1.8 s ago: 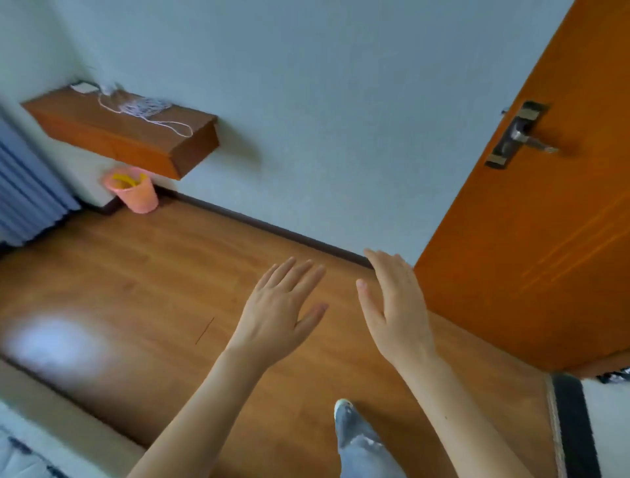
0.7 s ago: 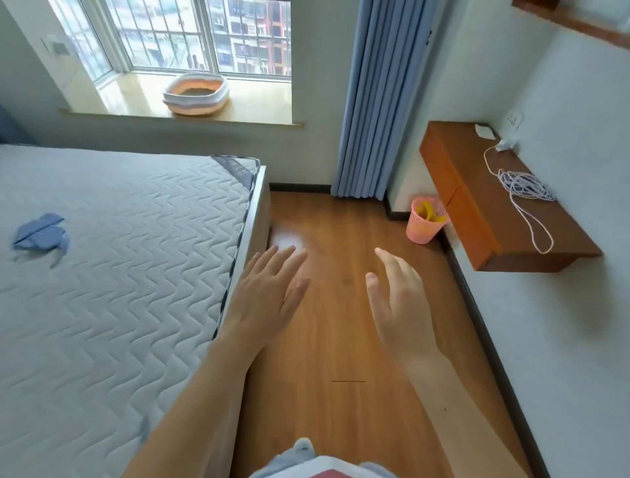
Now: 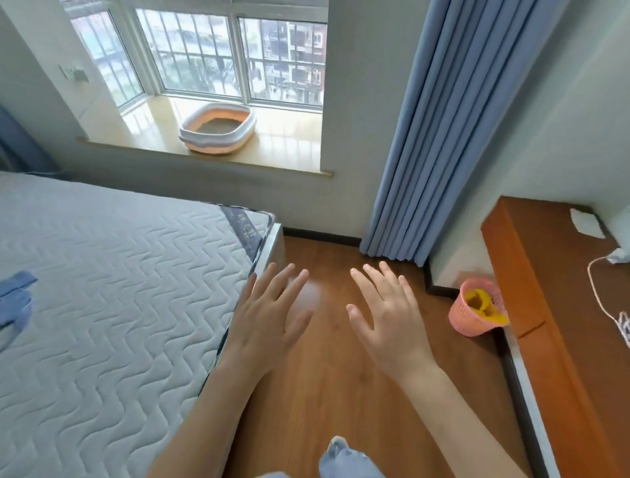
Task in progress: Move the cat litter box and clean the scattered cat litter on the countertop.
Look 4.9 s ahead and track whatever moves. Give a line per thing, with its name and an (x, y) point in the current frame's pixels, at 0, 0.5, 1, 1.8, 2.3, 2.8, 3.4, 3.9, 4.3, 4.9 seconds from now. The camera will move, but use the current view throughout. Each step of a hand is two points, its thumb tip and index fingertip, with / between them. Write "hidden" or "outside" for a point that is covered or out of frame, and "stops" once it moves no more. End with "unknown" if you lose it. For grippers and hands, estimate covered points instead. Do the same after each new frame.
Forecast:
orange and white cat litter box: (218, 128) (218, 128) (218, 128) (218, 128) (218, 128) (218, 128) (221, 127) (226, 118) (227, 113) (229, 108)
left hand: (309, 306)/(304, 273) (280, 179)/(275, 166) (268, 105)/(264, 98) (250, 84)/(241, 84) (212, 77)/(206, 76) (196, 109)/(195, 105) (198, 139)/(199, 140) (208, 130)/(207, 131) (213, 124)/(212, 124) (215, 117)/(214, 118)
right hand: (351, 302)/(355, 271) (313, 174)/(313, 161) (293, 106)/(294, 99) (274, 78)/(271, 71) (232, 73)/(231, 69) (203, 104)/(205, 99) (202, 140)/(208, 141) (210, 129)/(217, 131) (215, 122)/(220, 124) (216, 118)/(222, 119)

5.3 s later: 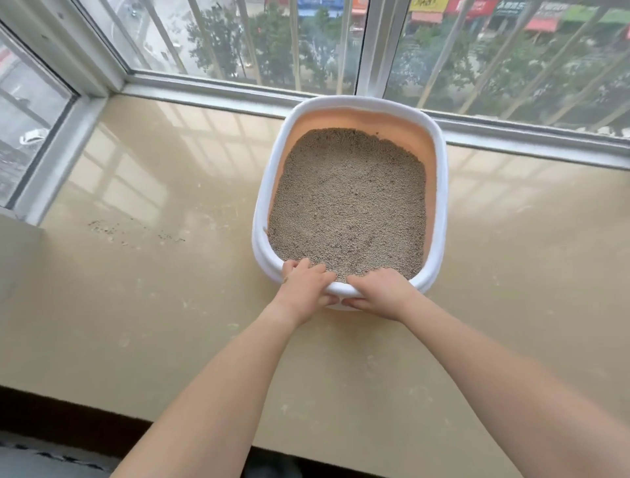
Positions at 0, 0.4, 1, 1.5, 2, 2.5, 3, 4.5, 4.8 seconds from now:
orange and white cat litter box: (350, 200) (366, 212) (392, 204) (396, 189) (353, 187) (303, 174) (253, 153) (182, 145) (181, 145)
left hand: (342, 293)/(329, 285) (317, 297)/(313, 284) (287, 223)/(299, 219) (281, 179)/(294, 173) (247, 156)/(264, 156) (191, 143)/(208, 141) (136, 132)/(152, 127) (52, 108)/(72, 110) (56, 112)/(68, 111)
right hand: (342, 297)/(354, 284) (317, 301)/(334, 292) (288, 229)/(303, 235) (287, 174)/(292, 183) (252, 159)/(258, 165) (198, 150)/(200, 151) (143, 138)/(144, 134) (44, 124)/(56, 118) (42, 122)/(56, 119)

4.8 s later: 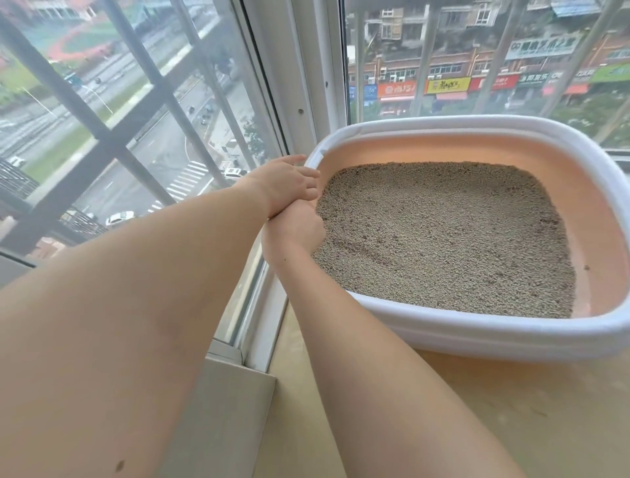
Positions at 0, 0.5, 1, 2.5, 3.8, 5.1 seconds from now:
orange and white cat litter box: (468, 235) (454, 235) (456, 229) (451, 249) stops
loose cat litter granules: (381, 382) (381, 382) (381, 382) (381, 382) (424, 396) (437, 400)
left hand: (298, 200)/(308, 197) (294, 214)/(319, 207) (429, 268)/(393, 287) (465, 453)/(437, 411) (379, 398)/(371, 365) (379, 382)/(380, 353)
right hand: (290, 213)/(300, 209) (290, 246)/(301, 246) (462, 336)/(479, 316) (586, 477)/(556, 426) (536, 401)/(508, 356) (458, 367)/(432, 347)

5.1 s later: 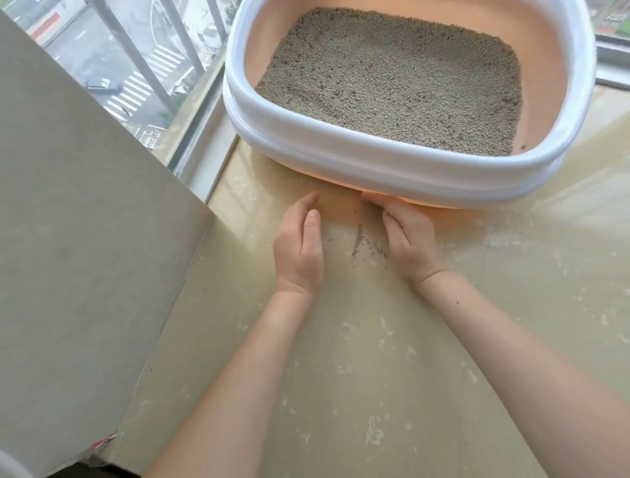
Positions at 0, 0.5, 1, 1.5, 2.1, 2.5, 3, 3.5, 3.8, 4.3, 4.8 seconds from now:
loose cat litter granules: (362, 244) (360, 254) (358, 265) (358, 265) (358, 265) (358, 265) (357, 267) (363, 265) (385, 282) (427, 314) (426, 319)
left hand: (309, 213)/(317, 196) (301, 224)/(311, 207) (250, 244)/(257, 222) (339, 223)/(341, 206) (370, 221)/(369, 191) (331, 243)/(324, 218) (374, 270)/(359, 242) (360, 250)/(352, 259) (403, 278)/(411, 292) (388, 277)/(395, 266) (361, 265)/(341, 243)
right hand: (387, 214)/(368, 198) (337, 258)/(313, 249) (437, 261)/(420, 234) (350, 236)/(340, 209) (396, 216)/(366, 191) (438, 246)/(415, 222) (448, 288)/(410, 267) (452, 291)/(419, 268) (434, 270)/(396, 255) (429, 277)/(408, 259) (408, 282)/(384, 265)

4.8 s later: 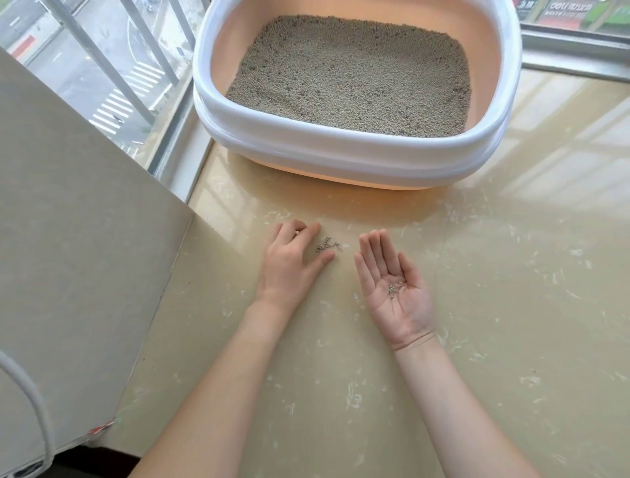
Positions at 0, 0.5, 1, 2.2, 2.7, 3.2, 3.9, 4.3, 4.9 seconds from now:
left hand: (332, 246)/(314, 229) (325, 237)/(321, 249) (403, 267)/(396, 262) (297, 252)/(302, 228) (330, 250)/(333, 250) (322, 240)/(330, 242) (353, 273)/(355, 268) (319, 264)/(309, 245) (288, 257)/(290, 235)
right hand: (376, 259)/(354, 246) (395, 255)/(355, 242) (390, 255)/(361, 244) (383, 254)/(352, 240) (383, 254)/(352, 241) (383, 254)/(352, 243) (375, 244)/(354, 236) (376, 249)/(353, 240) (399, 250)/(352, 242)

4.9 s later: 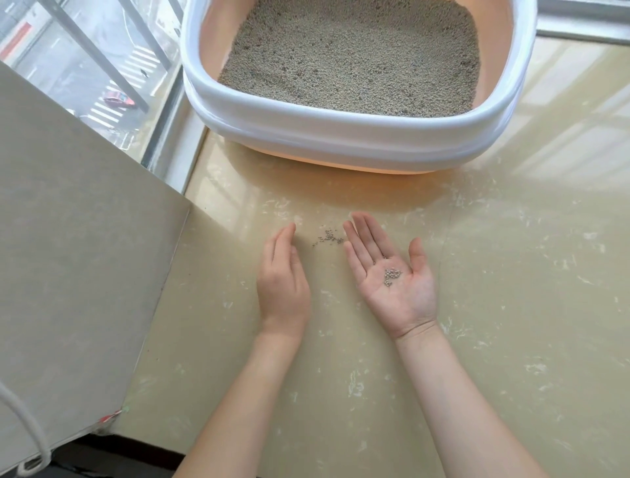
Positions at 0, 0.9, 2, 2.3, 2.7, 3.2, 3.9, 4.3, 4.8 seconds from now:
loose cat litter granules: (392, 276) (394, 279) (392, 277) (391, 279) (397, 280) (424, 277) stops
left hand: (287, 247)/(288, 224) (348, 252)/(327, 220) (351, 227)/(351, 236) (388, 263)/(387, 264) (323, 247)/(324, 236) (341, 233)/(347, 223) (361, 204)/(376, 207) (338, 213)/(360, 216) (354, 255)/(350, 244)
right hand: (401, 238)/(353, 230) (394, 247)/(354, 233) (382, 239)/(353, 232) (387, 244)/(355, 238) (378, 244)/(369, 219) (431, 239)/(390, 229) (429, 239)/(385, 226) stops

